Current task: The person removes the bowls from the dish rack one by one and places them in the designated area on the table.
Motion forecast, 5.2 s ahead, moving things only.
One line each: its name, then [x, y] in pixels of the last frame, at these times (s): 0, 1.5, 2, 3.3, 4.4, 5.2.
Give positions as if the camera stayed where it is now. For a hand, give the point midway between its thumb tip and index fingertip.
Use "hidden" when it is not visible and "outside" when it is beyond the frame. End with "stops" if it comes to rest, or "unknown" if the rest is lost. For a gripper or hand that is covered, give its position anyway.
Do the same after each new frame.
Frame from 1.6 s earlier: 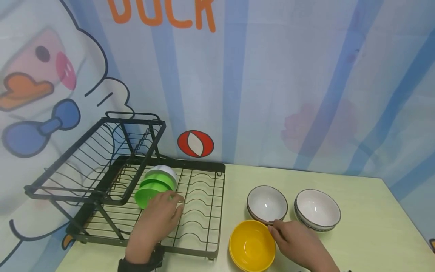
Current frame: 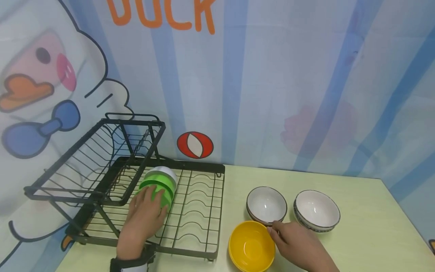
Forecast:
green plastic bowl: [154, 196] [154, 204] [156, 208] [185, 206] [220, 218] [237, 226]
left hand: [169, 193] [164, 200] [164, 207] [191, 205] [216, 215] [230, 222]
right hand: [264, 227] [265, 228] [265, 227] [265, 225] [257, 218] [255, 218]

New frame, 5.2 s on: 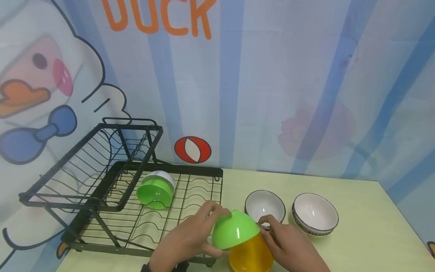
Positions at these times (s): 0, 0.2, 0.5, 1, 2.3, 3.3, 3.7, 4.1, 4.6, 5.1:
green plastic bowl: [235, 230] [239, 231] [245, 234] [255, 241] [288, 242] [303, 244] [303, 246] [302, 248] [301, 251] [301, 253]
left hand: [228, 226] [230, 228] [237, 231] [244, 229] [205, 201] [191, 197] stops
right hand: [254, 221] [255, 223] [260, 222] [267, 221] [295, 226] [307, 228] [305, 228] [304, 229] [300, 225] [302, 232]

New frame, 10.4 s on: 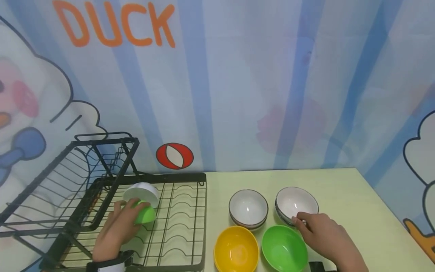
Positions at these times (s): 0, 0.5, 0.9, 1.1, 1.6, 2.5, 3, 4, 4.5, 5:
green plastic bowl: [141, 213] [141, 215] [143, 212] [143, 210] [151, 208] [159, 206] [169, 206] [184, 212] [192, 216] [199, 220]
left hand: [151, 209] [149, 211] [149, 209] [150, 209] [158, 208] [164, 206] [169, 207] [184, 214] [191, 217] [198, 220]
right hand: [290, 220] [290, 219] [290, 219] [289, 219] [289, 219] [288, 219] [280, 216] [264, 212] [257, 211] [250, 212]

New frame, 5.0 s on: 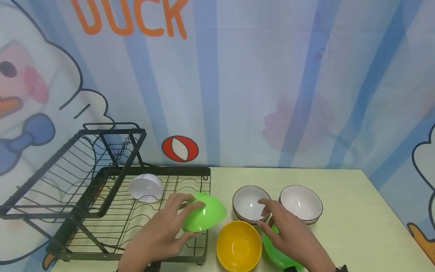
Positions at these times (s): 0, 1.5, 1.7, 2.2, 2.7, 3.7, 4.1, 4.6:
green plastic bowl: [203, 213] [222, 224] [223, 225] [226, 227] [229, 229] [238, 234] [240, 235] [243, 237]
left hand: [202, 214] [219, 226] [220, 227] [221, 230] [223, 232] [232, 235] [233, 233] [234, 230]
right hand: [254, 208] [239, 216] [240, 217] [240, 216] [240, 217] [244, 217] [248, 214] [248, 213]

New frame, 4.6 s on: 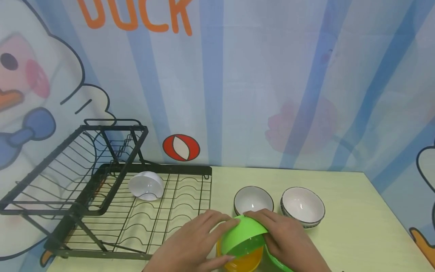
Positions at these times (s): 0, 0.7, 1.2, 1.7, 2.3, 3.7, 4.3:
green plastic bowl: [244, 238] [268, 239] [279, 237] [285, 237] [288, 241] [288, 245] [288, 245]
left hand: [236, 231] [235, 229] [233, 228] [233, 228] [232, 228] [230, 227] [226, 221]
right hand: [250, 215] [267, 208] [276, 206] [286, 211] [291, 216] [298, 229] [297, 231]

